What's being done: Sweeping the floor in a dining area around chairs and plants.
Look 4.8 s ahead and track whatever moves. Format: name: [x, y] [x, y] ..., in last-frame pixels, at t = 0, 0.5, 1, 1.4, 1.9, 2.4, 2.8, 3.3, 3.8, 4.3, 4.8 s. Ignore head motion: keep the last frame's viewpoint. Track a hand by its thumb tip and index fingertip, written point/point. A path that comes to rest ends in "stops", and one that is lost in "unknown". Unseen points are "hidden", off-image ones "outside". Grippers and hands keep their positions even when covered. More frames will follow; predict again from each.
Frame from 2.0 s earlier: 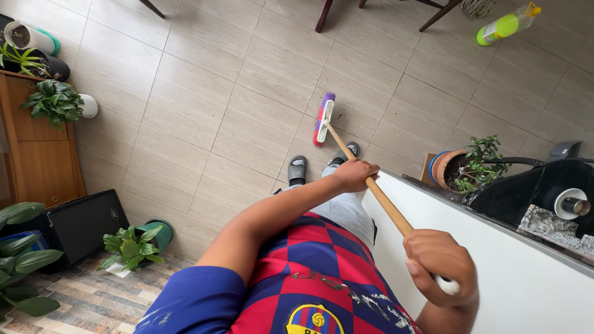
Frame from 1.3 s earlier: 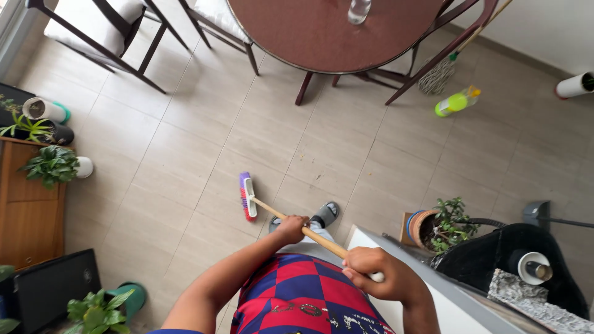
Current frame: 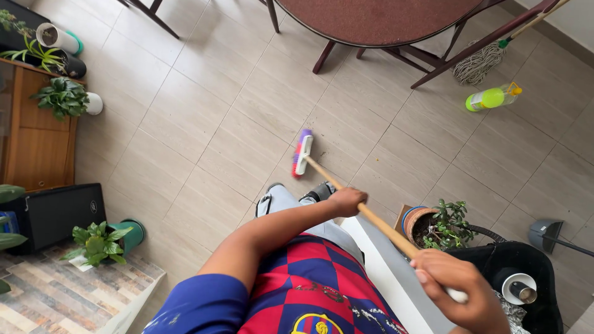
wooden-handled broom with purple and red bristles: [335, 184] [318, 160] [254, 132] [286, 127] [221, 109] [274, 124] [292, 122] [265, 119] [350, 141] [300, 126] [343, 142]
left hand: [358, 208]/[361, 204] [350, 192]/[346, 190] [278, 166]/[281, 164] [303, 169]/[306, 167] [248, 149]/[256, 150] [288, 166]/[293, 171] [299, 167]/[306, 169] [276, 152]/[282, 152] [349, 179]/[354, 181] [314, 157]/[317, 155] [353, 179]/[357, 182]
right hand: [418, 274]/[422, 274] [408, 286]/[423, 290] [283, 205]/[288, 207] [260, 202]/[274, 216] [224, 162]/[244, 175] [262, 193]/[274, 214] [285, 211]/[305, 229] [296, 177]/[312, 189] [367, 225]/[383, 238] [366, 199]/[383, 207] [416, 227]/[428, 233]

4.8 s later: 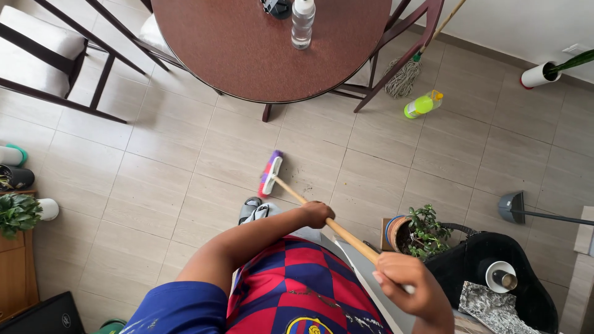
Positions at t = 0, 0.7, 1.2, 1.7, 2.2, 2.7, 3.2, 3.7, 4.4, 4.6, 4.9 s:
wooden-handled broom with purple and red bristles: [301, 199] [273, 198] [327, 202] [287, 188] [240, 166] [271, 160] [186, 149] [244, 155] [214, 149] [228, 150] [289, 155]
left hand: [324, 223]/[329, 224] [292, 216]/[297, 214] [346, 228]/[349, 227] [315, 216]/[317, 213] [266, 198]/[269, 195] [295, 201]/[297, 200] [225, 185]/[230, 185] [275, 196]/[280, 193] [240, 187]/[246, 183] [247, 187]/[252, 185] [301, 193]/[302, 193]
right hand: [375, 281]/[387, 283] [352, 271]/[362, 266] [402, 299]/[413, 300] [364, 306]/[384, 304] [280, 229]/[284, 234] [250, 243]/[262, 256] [212, 203]/[222, 211] [237, 224]/[241, 242] [242, 213]/[257, 231] [253, 204]/[267, 219] [309, 223]/[324, 245]

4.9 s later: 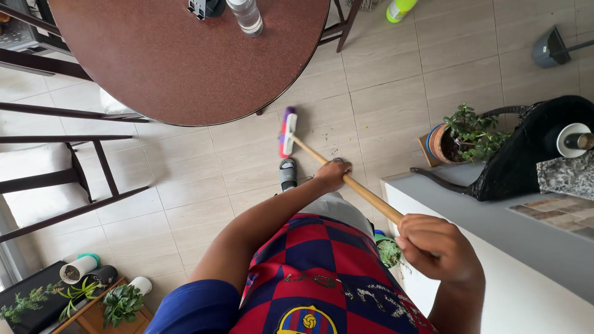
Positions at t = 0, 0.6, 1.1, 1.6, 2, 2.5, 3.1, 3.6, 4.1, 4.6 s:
wooden-handled broom with purple and red bristles: [321, 160] [323, 156] [359, 144] [341, 125] [356, 118] [370, 116] [394, 118] [355, 81] [359, 99] [334, 54]
left hand: [345, 176]/[345, 176] [338, 173]/[338, 172] [373, 164]/[374, 163] [351, 141]/[350, 142] [366, 139]/[369, 135] [380, 135]/[380, 132] [396, 143]/[400, 141] [359, 112]/[361, 109] [367, 141]/[366, 142] [342, 100]/[345, 99]
right hand: [396, 239]/[422, 252] [425, 244]/[423, 227] [457, 198]/[461, 205] [431, 191]/[437, 194] [477, 155]/[466, 176] [524, 154]/[510, 178] [522, 164]/[506, 187] [459, 139]/[446, 151] [453, 155]/[428, 176] [418, 116]/[398, 133]

